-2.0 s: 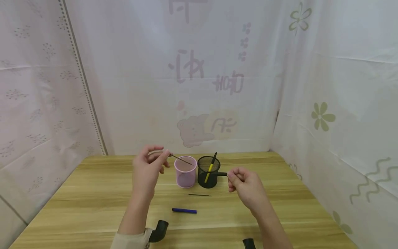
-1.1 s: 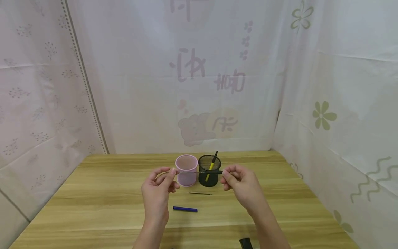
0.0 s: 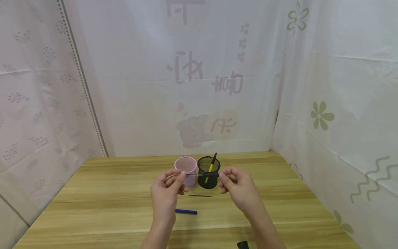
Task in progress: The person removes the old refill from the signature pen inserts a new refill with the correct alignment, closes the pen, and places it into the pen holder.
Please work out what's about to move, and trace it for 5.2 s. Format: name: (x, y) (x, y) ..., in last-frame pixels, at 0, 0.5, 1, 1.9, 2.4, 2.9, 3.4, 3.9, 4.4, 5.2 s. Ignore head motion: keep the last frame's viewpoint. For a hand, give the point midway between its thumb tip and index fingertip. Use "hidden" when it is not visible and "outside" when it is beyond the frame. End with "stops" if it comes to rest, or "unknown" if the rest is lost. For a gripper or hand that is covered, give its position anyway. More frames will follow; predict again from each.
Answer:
blue pen barrel: (186, 212) (186, 212) (186, 212) (186, 212) (189, 212) (190, 204) (202, 214) (196, 217) (188, 195) (173, 179)
left hand: (190, 172) (196, 173) (200, 174) (196, 205) (193, 212) (195, 199) (204, 212) (199, 218) (196, 201) (180, 182)

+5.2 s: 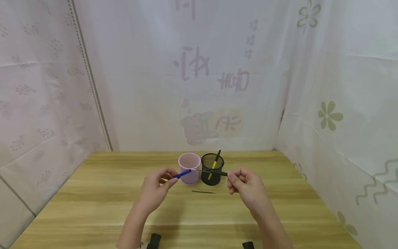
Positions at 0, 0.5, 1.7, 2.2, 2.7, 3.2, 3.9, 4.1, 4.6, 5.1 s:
black pen grip section: (220, 173) (219, 174) (215, 177) (213, 178) (214, 180) (212, 178) (215, 176) (216, 175) (216, 179) (217, 175)
blue pen barrel: (181, 174) (181, 175) (187, 178) (188, 178) (189, 179) (187, 176) (190, 178) (191, 177) stops
left hand: (185, 178) (184, 177) (191, 180) (193, 179) (194, 179) (192, 177) (195, 178) stops
right hand: (235, 176) (234, 176) (226, 178) (226, 178) (228, 181) (225, 177) (229, 177) stops

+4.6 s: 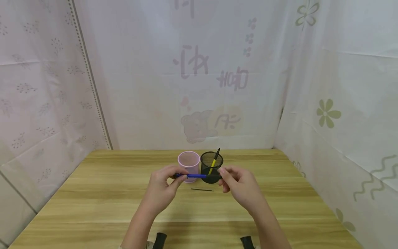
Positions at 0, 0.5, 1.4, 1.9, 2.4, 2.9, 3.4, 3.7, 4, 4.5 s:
right hand: (225, 173) (227, 173) (225, 176) (229, 176) (222, 170) (221, 174) (219, 176) (220, 177) (222, 178) (230, 182)

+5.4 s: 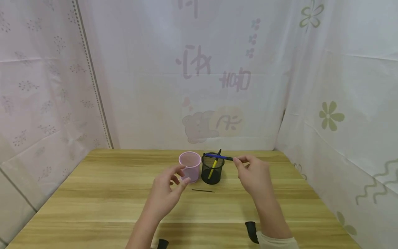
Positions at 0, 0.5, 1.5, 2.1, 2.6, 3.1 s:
black pen grip section: (228, 158) (224, 165) (219, 166) stops
blue pen barrel: (212, 156) (212, 164) (210, 169) stops
right hand: (241, 160) (235, 164) (229, 168) (224, 185) (221, 193) (221, 196)

